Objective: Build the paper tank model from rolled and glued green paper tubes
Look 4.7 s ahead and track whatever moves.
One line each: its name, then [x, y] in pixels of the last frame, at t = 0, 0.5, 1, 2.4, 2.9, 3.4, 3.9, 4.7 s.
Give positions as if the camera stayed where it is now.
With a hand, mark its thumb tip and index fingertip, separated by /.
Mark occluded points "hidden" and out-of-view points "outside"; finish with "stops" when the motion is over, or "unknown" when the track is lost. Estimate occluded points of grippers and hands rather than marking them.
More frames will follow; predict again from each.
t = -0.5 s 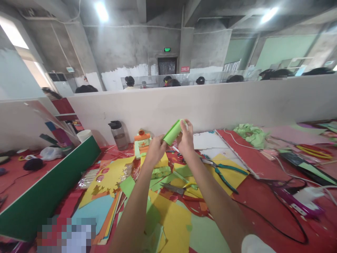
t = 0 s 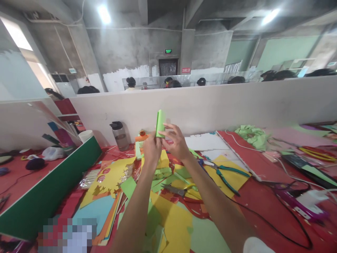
green paper tube: [161, 124] [164, 123] [163, 122] [169, 135] [168, 136] [163, 146] [161, 147] [146, 152]
left hand: [157, 138]/[160, 132] [161, 137]/[158, 125] [160, 136]/[158, 124] [155, 145]/[163, 136] [152, 146]/[163, 136] [167, 145]/[170, 143] [167, 146]/[169, 149] [154, 153]/[152, 157]
right hand: [164, 138]/[157, 133] [166, 137]/[161, 132] [166, 136]/[162, 131] [168, 128]/[166, 130] [169, 128]/[166, 130] [162, 139]/[159, 142] [160, 139]/[162, 145] [192, 195]/[184, 186]

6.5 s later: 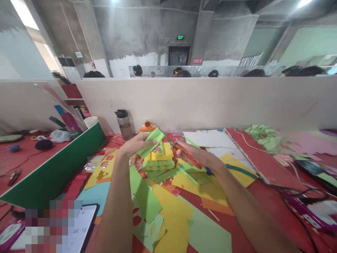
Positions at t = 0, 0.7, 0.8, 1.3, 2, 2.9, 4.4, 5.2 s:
green paper tube: [151, 143] [152, 143] [152, 142] [151, 142] [151, 144] [152, 145] [164, 146] [172, 140]
scissors with red and yellow handles: [180, 148] [180, 147] [179, 147] [177, 146] [175, 146] [174, 146] [177, 188] [177, 188]
left hand: [159, 143]/[160, 147] [160, 144]/[160, 148] [159, 143]/[160, 148] [158, 143]/[159, 148] [159, 146]/[159, 151] [161, 148]/[159, 154] [171, 148]/[169, 150] [176, 145]/[176, 143]
right hand: [174, 152]/[182, 154] [173, 152]/[180, 154] [173, 152]/[179, 154] [172, 152]/[174, 151] [170, 152]/[171, 151] [167, 150]/[170, 151] [178, 139]/[178, 141] [179, 140]/[179, 142]

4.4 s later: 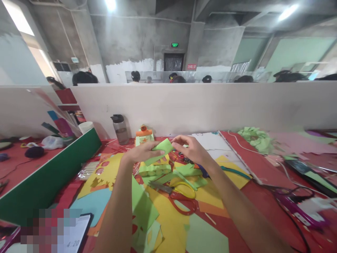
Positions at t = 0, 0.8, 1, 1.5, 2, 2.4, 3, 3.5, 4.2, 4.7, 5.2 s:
green paper tube: [160, 150] [168, 144] [171, 143] [175, 144] [174, 150] [173, 149] [168, 142] [165, 145] [160, 147] [160, 144] [161, 140]
left hand: [166, 152]/[165, 155] [171, 149]/[172, 147] [175, 151]/[173, 139] [173, 150]/[176, 143] [177, 160]/[179, 150] [175, 159]/[176, 143] [159, 144]/[161, 142] [154, 144]/[157, 144] [151, 143]/[153, 140] stops
right hand: [173, 143]/[173, 145] [174, 144]/[175, 146] [175, 140]/[177, 146] [179, 138]/[179, 144] [181, 148]/[176, 143] [179, 146]/[179, 145] [177, 143]/[178, 141] [175, 146]/[173, 145] [169, 148]/[169, 148] [167, 148]/[168, 146] [168, 145]/[166, 142]

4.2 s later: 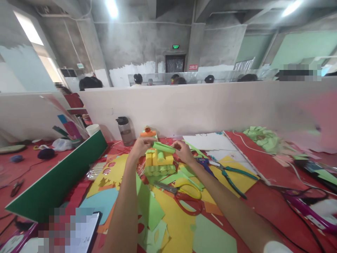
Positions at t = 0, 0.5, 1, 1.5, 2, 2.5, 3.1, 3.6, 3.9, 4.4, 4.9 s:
green paper tube: [164, 148] [164, 145] [166, 141] [165, 143] [167, 142] [168, 141] [177, 148] [172, 159] [171, 160] [170, 159] [168, 156]
left hand: [155, 144]/[157, 141] [158, 143]/[157, 140] [157, 142]/[157, 139] [159, 146]/[160, 144] [161, 144]/[161, 143] [162, 145]/[162, 143] [169, 153]/[171, 149] [165, 164]/[165, 156] [163, 163]/[161, 158] [164, 165]/[164, 160] [162, 162]/[161, 156]
right hand: [173, 149]/[173, 149] [171, 149]/[172, 147] [173, 146]/[170, 143] [173, 146]/[169, 142] [174, 146]/[171, 142] [177, 145]/[172, 141] [188, 151]/[185, 145] [185, 162]/[184, 155] [184, 161]/[183, 154] [193, 156]/[191, 153] [204, 173]/[213, 174]

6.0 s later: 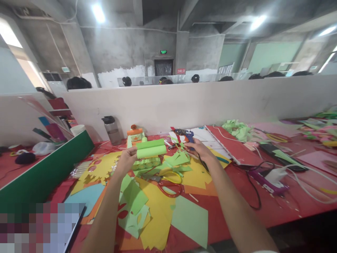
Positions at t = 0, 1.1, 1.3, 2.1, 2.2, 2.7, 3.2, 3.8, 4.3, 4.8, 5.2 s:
green paper tube: [151, 148] [149, 145] [148, 144] [149, 144] [148, 144] [148, 144] [148, 143] [149, 146] [152, 149] [154, 154] [157, 158]
blue hot glue gun: [185, 135] [176, 138] [179, 136] [189, 133] [189, 133] [192, 132] [185, 134] [193, 133] [181, 132] [169, 147] [164, 150]
right hand: [184, 144]/[186, 143] [173, 146]/[175, 145] [177, 145]/[179, 143] [182, 139]/[187, 142] [182, 139]/[187, 141] [184, 136]/[188, 140] [181, 142]/[184, 144] [189, 141]/[191, 141] [178, 140]/[178, 141] [167, 151]/[169, 152] [163, 153]/[168, 153]

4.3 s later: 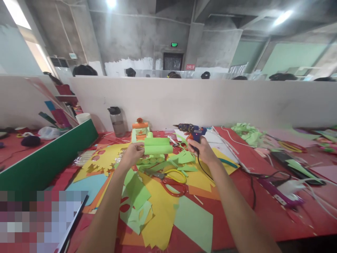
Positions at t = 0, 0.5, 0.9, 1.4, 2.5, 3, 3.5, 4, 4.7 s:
green paper tube: [158, 145] [160, 150] [163, 155] stops
blue hot glue gun: [193, 131] [179, 145] [173, 147] [175, 146] [174, 146] [175, 146] [173, 148] [175, 146] [179, 145]
right hand: [188, 138]/[187, 140] [175, 149]/[176, 150] [171, 151]/[176, 152] [172, 149]/[177, 151] [171, 148]/[177, 151] [171, 149]/[175, 151] [170, 150]/[176, 153] [172, 149]/[177, 151] [176, 148]/[180, 152]

